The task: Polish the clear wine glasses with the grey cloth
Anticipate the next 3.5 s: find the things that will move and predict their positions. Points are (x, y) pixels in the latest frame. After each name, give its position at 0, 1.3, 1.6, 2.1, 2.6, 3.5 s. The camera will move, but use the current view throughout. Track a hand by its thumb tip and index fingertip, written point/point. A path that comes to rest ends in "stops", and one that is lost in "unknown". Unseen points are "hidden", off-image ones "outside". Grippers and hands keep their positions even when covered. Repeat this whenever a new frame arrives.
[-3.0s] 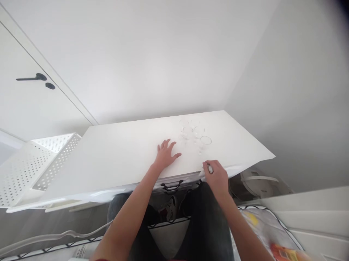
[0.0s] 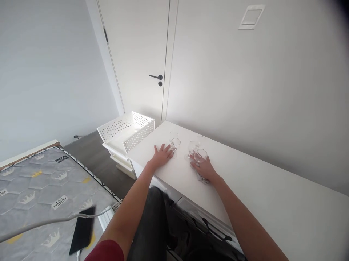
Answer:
grey cloth: (202, 177) (193, 171) (195, 172) (195, 171) (194, 170) (198, 175)
clear wine glass: (200, 157) (189, 154) stops
left hand: (172, 154)/(174, 153) (83, 232)/(74, 229) (93, 223)/(84, 223) (92, 226)/(83, 226) outside outside
right hand: (192, 162)/(190, 156) (182, 166)/(188, 151) (185, 167)/(191, 152) (186, 167)/(191, 153) (186, 166)/(191, 154) (191, 167)/(192, 159)

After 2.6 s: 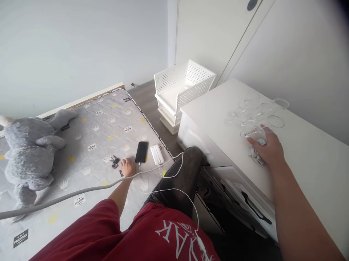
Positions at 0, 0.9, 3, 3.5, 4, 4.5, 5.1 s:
grey cloth: (256, 145) (262, 151) (340, 156) (304, 160) (345, 167) outside (335, 173)
clear wine glass: hidden hidden (267, 117) (267, 117) (282, 127) (316, 149) (341, 166)
right hand: (248, 138)/(262, 126) (257, 140)/(262, 132) (345, 171)/(335, 168) (341, 169)/(323, 164) outside/(348, 174) (338, 170)/(332, 176) outside

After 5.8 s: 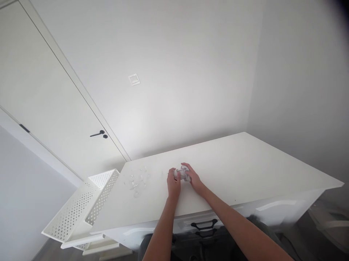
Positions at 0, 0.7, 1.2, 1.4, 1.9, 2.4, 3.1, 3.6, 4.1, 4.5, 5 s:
grey cloth: (183, 174) (184, 159) (183, 158) (189, 157) stops
clear wine glass: (178, 175) (179, 160) (180, 159) (185, 156) stops
left hand: (179, 172)/(178, 171) (181, 157)/(180, 156) (178, 156)/(181, 155) (183, 158)/(184, 153) (184, 159)/(184, 153) (181, 156)/(182, 156) (186, 159)/(183, 154) stops
right hand: (186, 172)/(182, 167) (186, 160)/(182, 154) (185, 159)/(183, 150) (189, 153)/(187, 148) (191, 152)/(189, 147) (190, 153)/(188, 149) (190, 153)/(191, 148) (192, 149)/(190, 150) (191, 150)/(190, 152) (190, 153)/(187, 152) (188, 157)/(188, 152)

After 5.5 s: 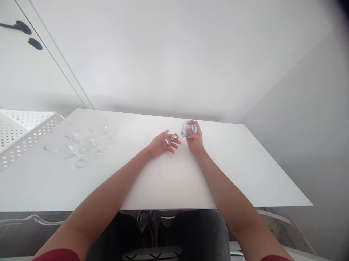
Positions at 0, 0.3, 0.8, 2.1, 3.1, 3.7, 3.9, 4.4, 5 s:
grey cloth: (188, 130) (189, 127) (181, 131) (180, 131) (174, 140) (170, 139) (173, 141) (171, 143) (170, 148)
clear wine glass: (182, 133) (181, 130) (175, 128) (177, 134) (173, 128) (173, 124) (172, 126) (167, 129) (162, 131)
left hand: (171, 133)/(176, 139) (175, 144)/(176, 146) (172, 137)/(174, 139) (176, 140)/(170, 147) (173, 137)/(176, 136) (173, 136)/(169, 127) (165, 130)/(167, 122) (161, 128)/(166, 122) (163, 127)/(166, 124)
right hand: (190, 128)/(192, 125) (194, 126)/(195, 120) (183, 130)/(179, 124) (174, 135)/(172, 129) (181, 130)/(171, 128) (170, 134)/(167, 132) (174, 130)/(168, 137) (164, 138)/(167, 139) (165, 137)/(167, 142)

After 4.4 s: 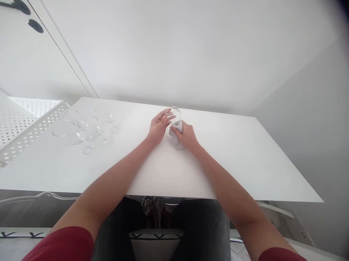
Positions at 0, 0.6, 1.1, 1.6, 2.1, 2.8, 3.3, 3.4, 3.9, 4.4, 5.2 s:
grey cloth: (177, 133) (176, 138) (174, 137) (179, 137) (191, 126) (182, 123) (186, 126) (188, 127) (191, 124) (184, 124) (186, 124)
clear wine glass: (173, 118) (168, 120) (171, 119) (171, 120) (167, 117) (166, 118) (171, 119) (171, 120) (169, 121) (169, 122) (175, 126)
left hand: (168, 116)/(173, 111) (169, 116)/(172, 113) (169, 116)/(173, 113) (170, 117)/(173, 113) (167, 115)/(166, 109) (173, 122)/(162, 112) (176, 122)/(168, 114) (176, 120)/(169, 116) (173, 118)/(168, 118) (176, 121)/(167, 117) (181, 130)/(174, 121)
right hand: (170, 128)/(173, 129) (171, 126)/(172, 132) (174, 127)/(169, 130) (174, 127)/(171, 133) (195, 120)/(194, 119) (193, 115)/(187, 119) (188, 117)/(186, 123) (189, 118)/(187, 123) (203, 116)/(197, 118) (192, 115)/(186, 117) (184, 121)/(186, 122)

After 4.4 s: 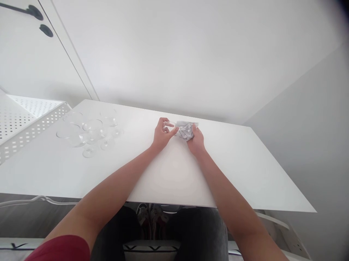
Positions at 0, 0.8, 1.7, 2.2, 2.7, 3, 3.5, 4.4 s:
grey cloth: (185, 130) (187, 131) (190, 132) (188, 132) (187, 136) (184, 137) (182, 140) (202, 137)
clear wine glass: (171, 128) (177, 132) (176, 133) (176, 132) (174, 128) (173, 126) (178, 127) (208, 122)
left hand: (178, 127)/(169, 123) (182, 137)/(176, 128) (181, 136)/(176, 128) (181, 136)/(175, 128) (181, 132)/(169, 122) (180, 131)/(171, 119) (182, 134)/(175, 119) unknown
right hand: (193, 122)/(187, 124) (185, 128)/(186, 128) (184, 130)/(187, 127) (184, 131)/(187, 128) (182, 132)/(185, 129) (179, 135)/(179, 136) (177, 136)/(181, 140) (201, 132)/(202, 135)

